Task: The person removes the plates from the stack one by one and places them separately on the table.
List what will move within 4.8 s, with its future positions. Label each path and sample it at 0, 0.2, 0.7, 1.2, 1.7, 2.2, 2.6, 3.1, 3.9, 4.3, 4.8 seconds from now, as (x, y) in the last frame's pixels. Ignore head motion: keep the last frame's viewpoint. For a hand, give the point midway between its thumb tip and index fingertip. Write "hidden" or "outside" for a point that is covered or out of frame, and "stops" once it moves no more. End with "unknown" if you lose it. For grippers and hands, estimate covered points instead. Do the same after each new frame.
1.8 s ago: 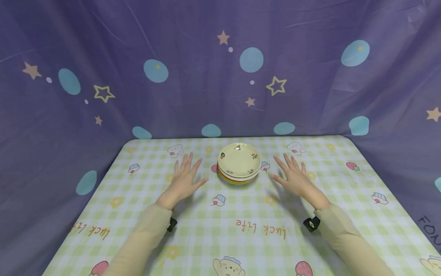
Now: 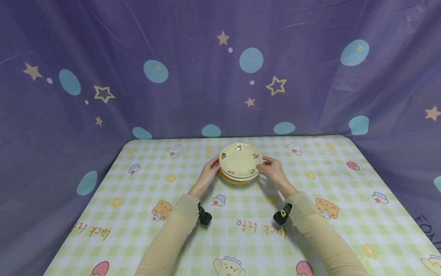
cream plate with floral pattern: (240, 159) (241, 159) (243, 161) (256, 157) (272, 157) (283, 159) (286, 162) (286, 166) stops
right hand: (254, 162) (254, 162) (258, 161) (272, 159) (288, 157) (298, 159) (301, 162) (300, 165) (300, 166) (302, 162) (287, 157)

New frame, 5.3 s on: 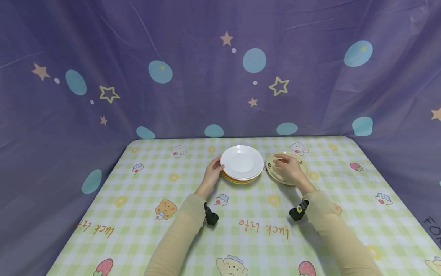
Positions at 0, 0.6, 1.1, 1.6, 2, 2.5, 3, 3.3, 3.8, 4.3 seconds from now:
white plate: (242, 161) (242, 161) (242, 161) (242, 161) (243, 161) (244, 162) (246, 163) (250, 163) (260, 160) (271, 158)
right hand: (271, 158) (259, 159) (257, 160) (257, 161) (258, 162) (258, 163) (261, 162) (265, 160) (275, 158) (286, 156)

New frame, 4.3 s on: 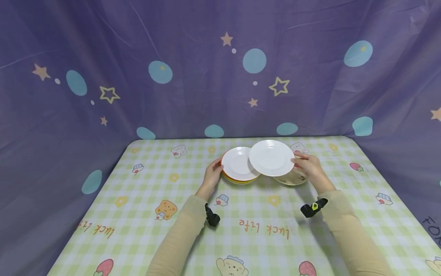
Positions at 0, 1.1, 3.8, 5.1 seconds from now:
white plate: (271, 158) (310, 160) (336, 172) (336, 171)
right hand: (286, 156) (326, 162) (349, 168) (278, 157)

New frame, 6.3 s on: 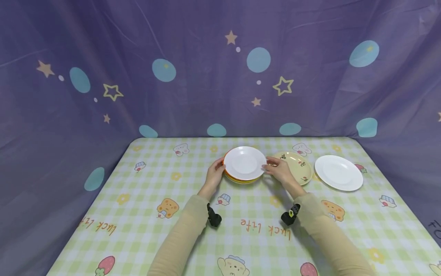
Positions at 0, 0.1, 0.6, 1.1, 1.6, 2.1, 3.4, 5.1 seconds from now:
white plate: (245, 163) (245, 163) (245, 163) (247, 163) (252, 163) (260, 161) (296, 175) hidden
right hand: (260, 162) (260, 162) (259, 163) (261, 163) (267, 161) (276, 158) (310, 168) unknown

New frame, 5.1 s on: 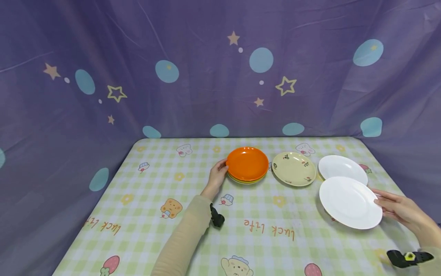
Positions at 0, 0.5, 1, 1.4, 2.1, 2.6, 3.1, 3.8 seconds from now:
white plate: hidden (358, 210) (362, 214) (366, 218) stops

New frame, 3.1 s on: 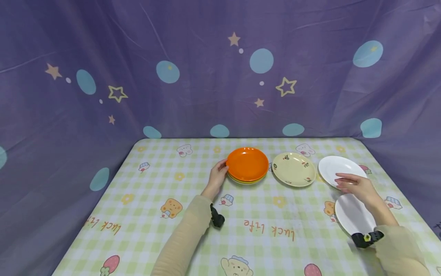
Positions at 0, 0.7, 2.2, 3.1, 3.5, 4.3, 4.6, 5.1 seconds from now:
orange plate: (247, 164) (247, 164) (247, 164) (247, 164) (247, 164) (251, 165) (254, 163) (261, 167)
right hand: (331, 177) (287, 167) (260, 163) (261, 164) (262, 165) (266, 164) (269, 163) (277, 164)

